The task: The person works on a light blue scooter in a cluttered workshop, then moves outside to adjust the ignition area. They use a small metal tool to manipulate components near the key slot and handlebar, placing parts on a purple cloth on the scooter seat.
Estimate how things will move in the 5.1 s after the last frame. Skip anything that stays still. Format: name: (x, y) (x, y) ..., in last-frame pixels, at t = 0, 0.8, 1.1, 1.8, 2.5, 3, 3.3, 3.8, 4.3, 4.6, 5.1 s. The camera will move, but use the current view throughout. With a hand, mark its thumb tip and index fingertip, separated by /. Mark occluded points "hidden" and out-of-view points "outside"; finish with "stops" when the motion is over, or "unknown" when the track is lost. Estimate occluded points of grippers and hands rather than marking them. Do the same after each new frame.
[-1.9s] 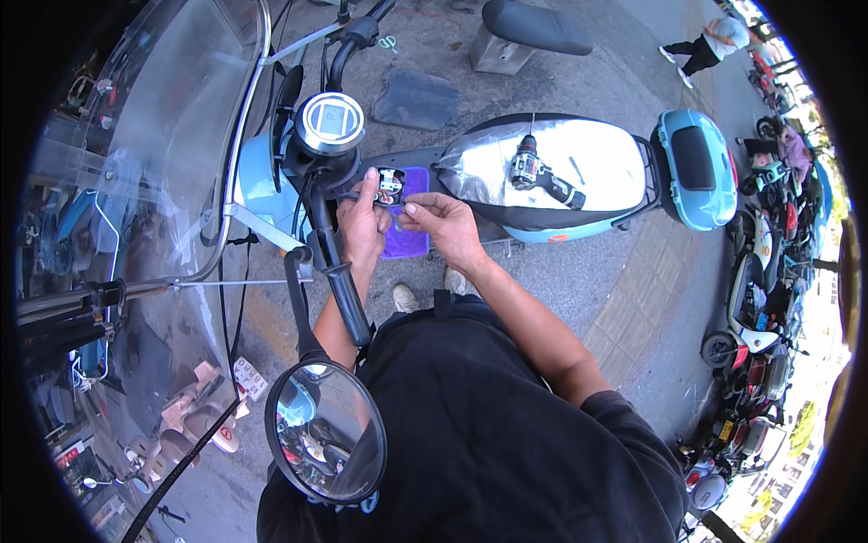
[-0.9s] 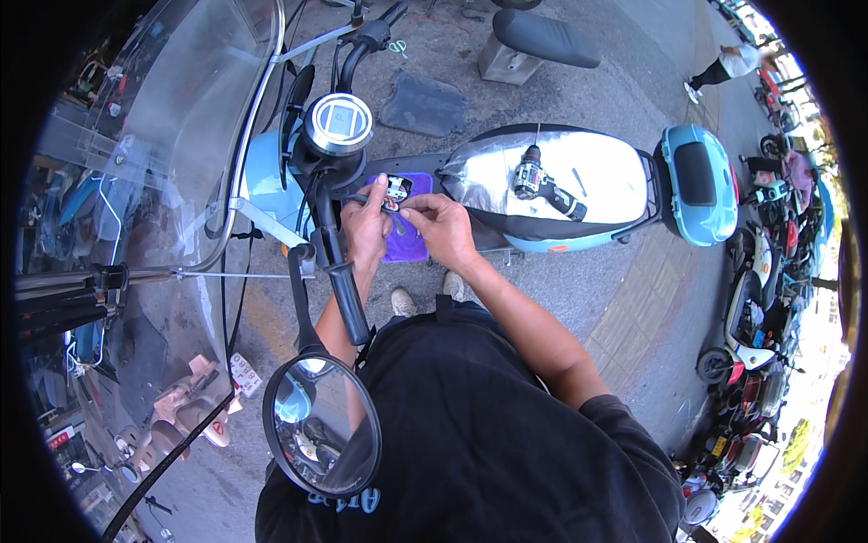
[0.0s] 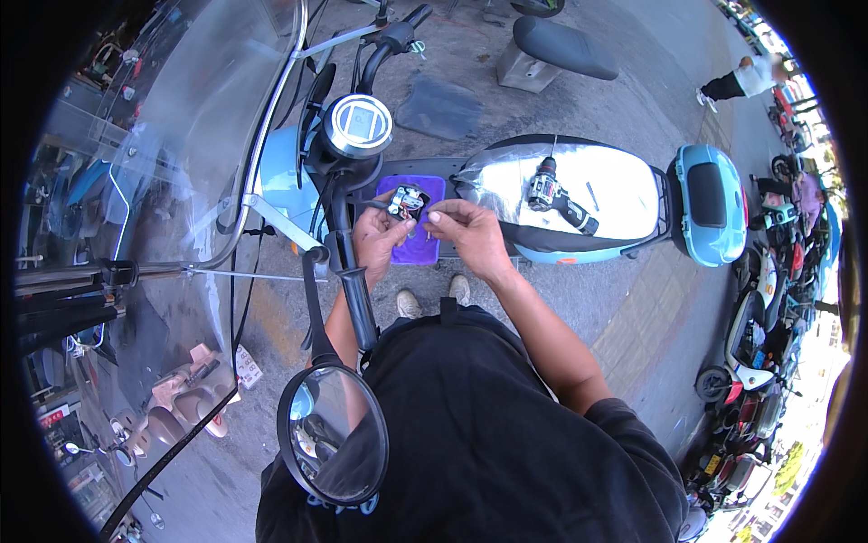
tiny metal switch part: (426, 225) hidden hidden (398, 165) (409, 220) hidden hidden hidden hidden hidden hidden
left hand: (411, 222)/(398, 191) (403, 222)/(394, 227) (400, 220)/(392, 229) (382, 223)/(381, 203) (405, 221)/(392, 191) (399, 221)/(390, 190) (381, 196)/(391, 193) (383, 190)/(390, 200) (391, 197)/(391, 200) (380, 194)/(385, 202) (377, 196)/(382, 208)
right hand: (432, 215)/(429, 212) (404, 165)/(405, 163) (403, 166)/(403, 164) (406, 169)/(405, 167) (414, 223)/(415, 216) (414, 224)/(416, 219) (407, 220)/(409, 214) stops

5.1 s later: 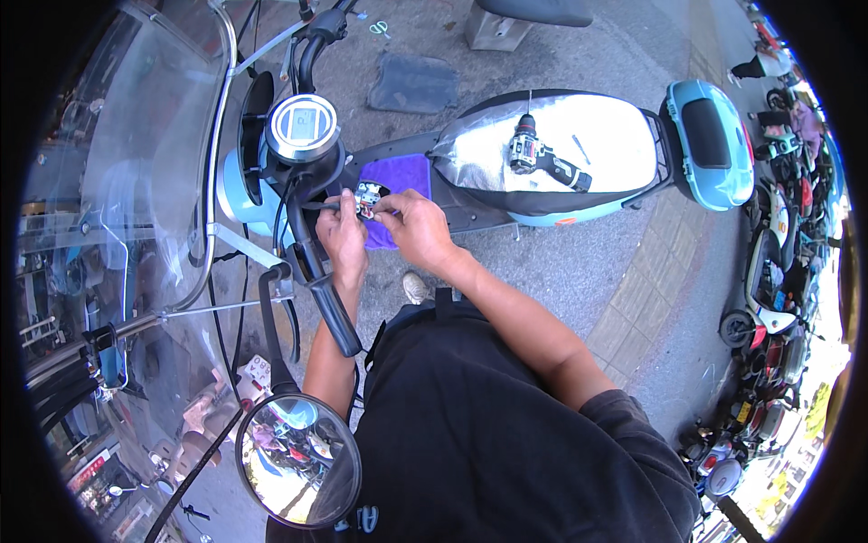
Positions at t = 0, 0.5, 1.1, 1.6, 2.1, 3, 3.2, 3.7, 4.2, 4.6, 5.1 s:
black switch housing with exposed wiring: (370, 198) (366, 197) (372, 187) (374, 195) (371, 199) (358, 231) stops
metal tweezers: (580, 148) (580, 148) (580, 148) (580, 148) (580, 148) (580, 148) (580, 148) (580, 148) (572, 144) (579, 136) (497, 251)
tiny metal switch part: hidden hidden hidden (402, 211) (406, 221) (418, 264) (434, 262) (496, 247) (480, 241) (468, 246) (445, 254)
left hand: (344, 192)/(352, 204) (342, 189)/(350, 202) (351, 186)/(357, 190) (353, 192)/(358, 193) (345, 196)/(353, 196) (405, 264)/(414, 256) (424, 266)/(431, 259) (485, 249)/(492, 242) (472, 246)/(482, 237) (462, 249)/(469, 244) (431, 261)/(440, 249)
right hand: (379, 217)/(379, 211) (374, 214)/(375, 208) (382, 208)/(384, 198) (412, 204)/(402, 203) (417, 217)/(406, 212) (426, 257)/(418, 257) (443, 256)/(436, 256) (506, 239)/(495, 244) (575, 147)/(582, 144) (584, 145)/(584, 140) (510, 258)/(502, 245)

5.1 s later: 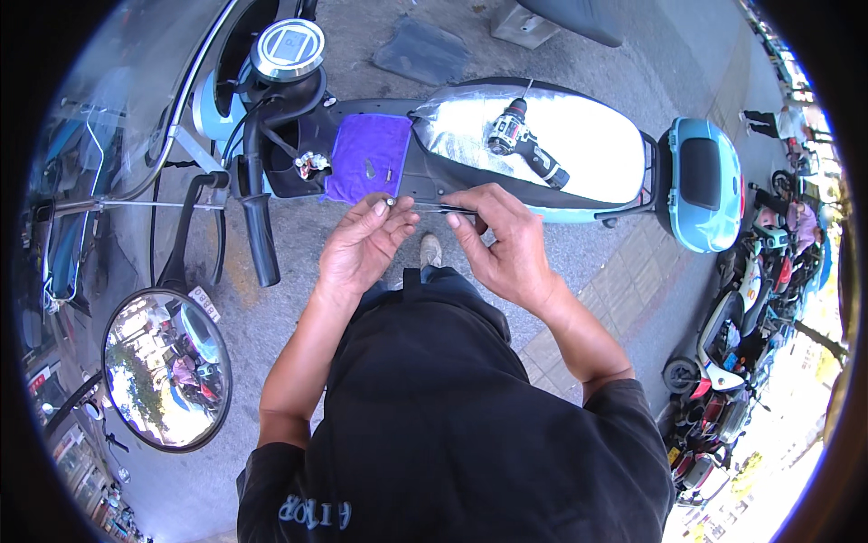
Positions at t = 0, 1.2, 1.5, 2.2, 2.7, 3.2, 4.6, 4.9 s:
metal tweezers: (445, 209) (399, 225) (402, 225) (411, 230) (412, 227) (403, 222) (396, 208) (393, 207)
tiny metal switch part: (391, 202) (373, 216) (378, 216) (389, 222) (391, 221) (379, 218) (372, 205) (368, 203)
left hand: (374, 207)/(387, 197) (356, 218)/(367, 205) (361, 218)/(372, 207) (372, 223)/(383, 214) (374, 224)/(386, 213) (359, 215)/(381, 207) (317, 187)/(303, 151) (321, 184)/(311, 144)
right hand: (457, 220)/(451, 204) (414, 237)/(413, 219) (418, 236)/(415, 219) (428, 242)/(429, 227) (428, 239)/(429, 227) (418, 233)/(419, 221) (412, 216)/(414, 210) (407, 214)/(409, 208)

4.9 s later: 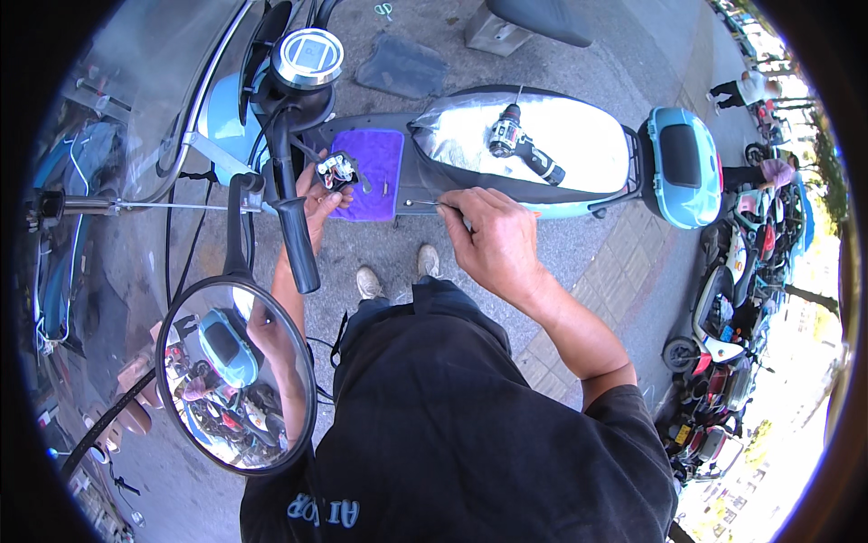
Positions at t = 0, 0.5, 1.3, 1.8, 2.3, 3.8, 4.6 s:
black switch housing with exposed wiring: (336, 170) (327, 158) (352, 144) stops
metal tweezers: (434, 204) (433, 200) (453, 206) (459, 211) (451, 211) (447, 194) (425, 177)
tiny metal switch part: (408, 202) (412, 196) (429, 198) (435, 204) (427, 205) (424, 189) (401, 172)
left hand: (342, 193)/(325, 155) (329, 180)/(321, 141) (332, 136)/(346, 148) (319, 133)/(346, 145) (315, 144)/(344, 154) (352, 172)/(337, 135) (347, 163)/(341, 129)
right hand: (446, 210)/(448, 205) (441, 213)/(447, 205) (465, 214)/(468, 207) (471, 222)/(474, 217) (461, 221)/(464, 212) (460, 203)/(463, 194) (434, 184)/(438, 174)

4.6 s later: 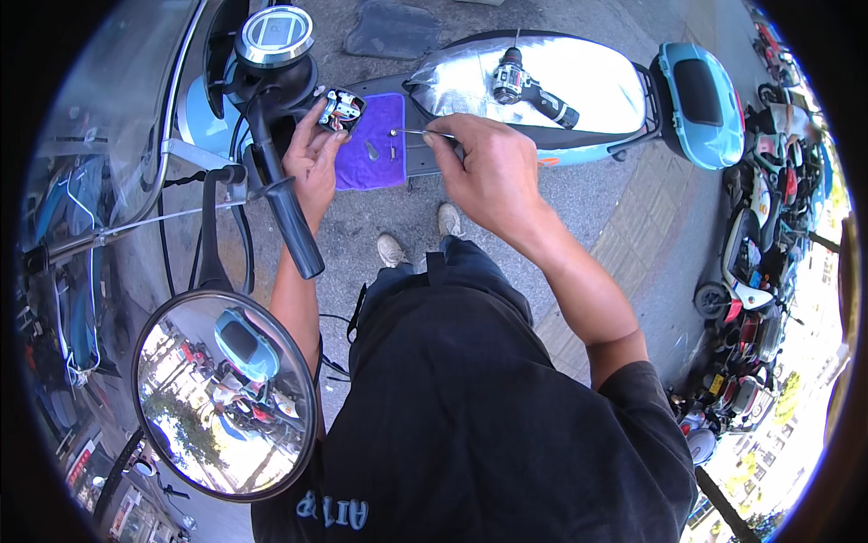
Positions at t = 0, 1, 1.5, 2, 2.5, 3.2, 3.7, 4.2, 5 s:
metal tweezers: (420, 133) (382, 116) (375, 118) (366, 117) (367, 116) (364, 112) hidden hidden hidden
tiny metal switch part: (393, 132) (356, 117) hidden hidden hidden hidden hidden hidden hidden
right hand: (432, 140)/(436, 129) (392, 123)/(396, 116) (386, 123)/(395, 121) (377, 122)/(387, 120) (375, 121)/(387, 120) (378, 127)/(381, 119) stops

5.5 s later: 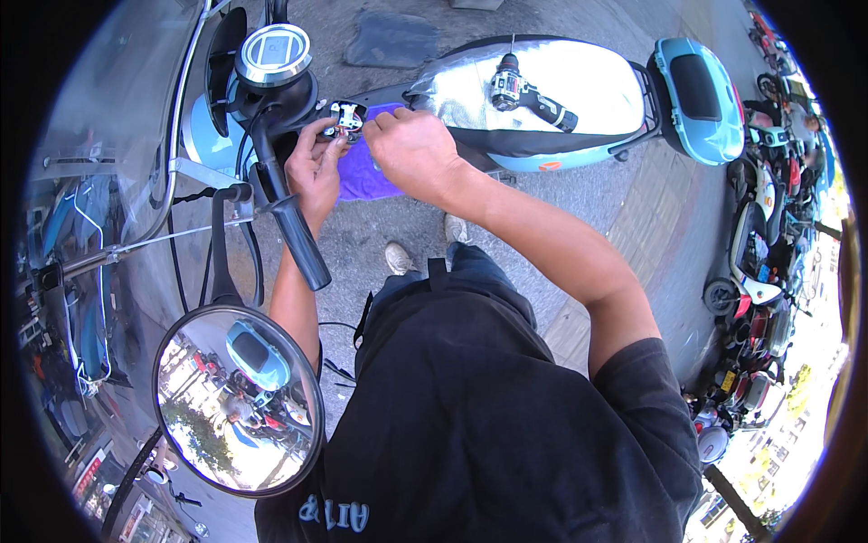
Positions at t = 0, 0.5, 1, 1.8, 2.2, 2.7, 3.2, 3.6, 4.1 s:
black switch housing with exposed wiring: (347, 119) (345, 125) (338, 150) (332, 158) stops
metal tweezers: hidden (403, 140) (474, 247) (453, 332) (438, 320) (431, 302) (425, 314) (445, 329) (466, 286)
left hand: (341, 139)/(335, 120) (340, 146)/(335, 122) (320, 163)/(322, 139) (359, 258)/(355, 255) (352, 203)/(349, 203) (361, 191)/(357, 193) (365, 216)/(362, 215) (431, 332)/(436, 318) (362, 252)/(355, 235)
right hand: (381, 149)/(379, 136) (415, 153)/(418, 144) (471, 248)/(473, 245) (452, 332)/(454, 331) (437, 321)/(438, 322) (431, 303)/(431, 306) (423, 312)/(424, 315) (432, 326)/(433, 325) (442, 284)/(442, 288)

